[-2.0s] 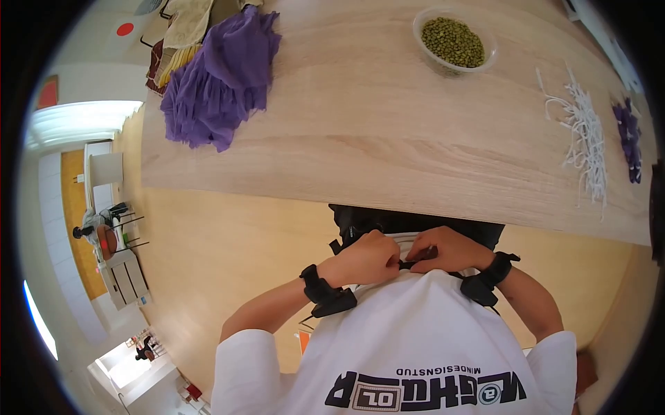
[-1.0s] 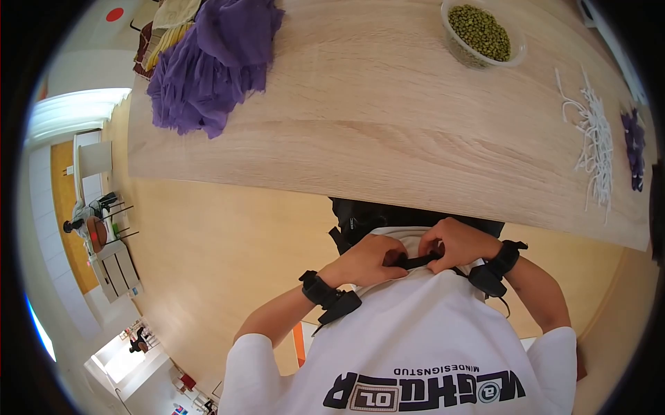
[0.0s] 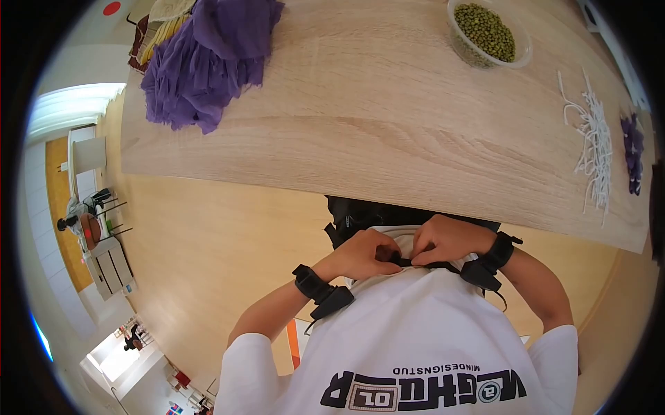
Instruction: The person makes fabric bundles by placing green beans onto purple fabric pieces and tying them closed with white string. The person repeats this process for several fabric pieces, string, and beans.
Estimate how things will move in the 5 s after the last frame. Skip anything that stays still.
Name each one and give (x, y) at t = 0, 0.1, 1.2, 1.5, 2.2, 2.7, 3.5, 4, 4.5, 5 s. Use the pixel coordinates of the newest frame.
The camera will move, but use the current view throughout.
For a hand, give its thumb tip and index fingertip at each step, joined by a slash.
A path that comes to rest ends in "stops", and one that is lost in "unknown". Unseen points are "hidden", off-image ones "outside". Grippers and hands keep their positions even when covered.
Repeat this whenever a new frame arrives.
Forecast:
left hand: (397, 270)/(395, 258) (398, 270)/(395, 258) (404, 271)/(400, 257) (418, 270)/(413, 257) (421, 262)/(410, 258) (418, 265)/(424, 251) (391, 277)/(392, 260) (392, 273)/(389, 259) (394, 271)/(394, 257) (403, 284)/(418, 257)
right hand: (419, 265)/(420, 262) (420, 265)/(421, 262) (428, 258)/(432, 252) (434, 275)/(435, 260) (438, 268)/(436, 250) (437, 270)/(433, 251) (422, 271)/(419, 255) (412, 265)/(411, 261) (426, 261)/(423, 252) (505, 297)/(500, 277)

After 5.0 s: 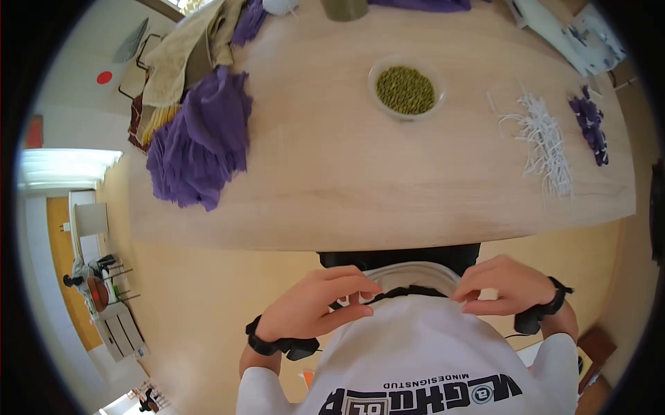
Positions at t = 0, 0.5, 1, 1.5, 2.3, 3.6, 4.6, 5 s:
clear plastic bowl of green beans: (406, 89) (406, 89) (406, 92) (405, 89) (393, 55) stops
small purple fabric bundle tied with white string: hidden (589, 93) (589, 93) (589, 93) (589, 93) (596, 54) outside outside
left hand: (369, 307)/(377, 285) (360, 59)/(360, 58) (382, 70)/(380, 69) (388, 66)/(386, 64) (330, 31)/(339, 46) (348, 33)/(351, 51) outside outside
right hand: (468, 304)/(461, 289) (449, 62)/(444, 64) (431, 69)/(427, 71) (430, 63)/(426, 66) (501, 25)/(492, 33) (597, 51)/(597, 57) outside outside

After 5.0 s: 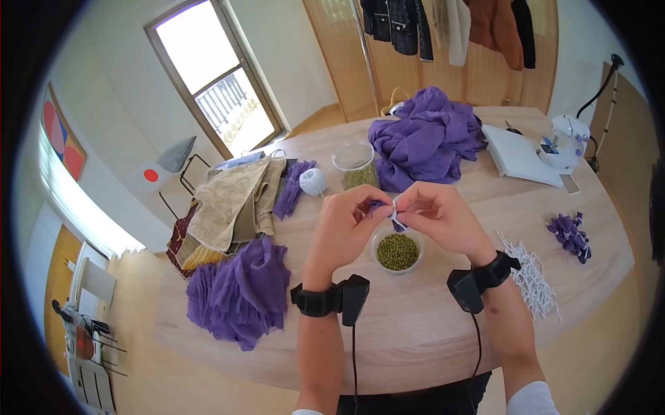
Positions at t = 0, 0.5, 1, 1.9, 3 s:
small purple fabric bundle tied with white string: (393, 215) (401, 205) stops
left hand: (385, 211)/(383, 203) (388, 208)/(386, 199) (394, 210)/(393, 204) (395, 212)/(395, 205) (364, 186)/(372, 182)
right hand: (400, 216)/(399, 210) (409, 203)/(405, 198) (409, 213)/(411, 201) (413, 211)/(420, 204) (414, 198)/(414, 200)

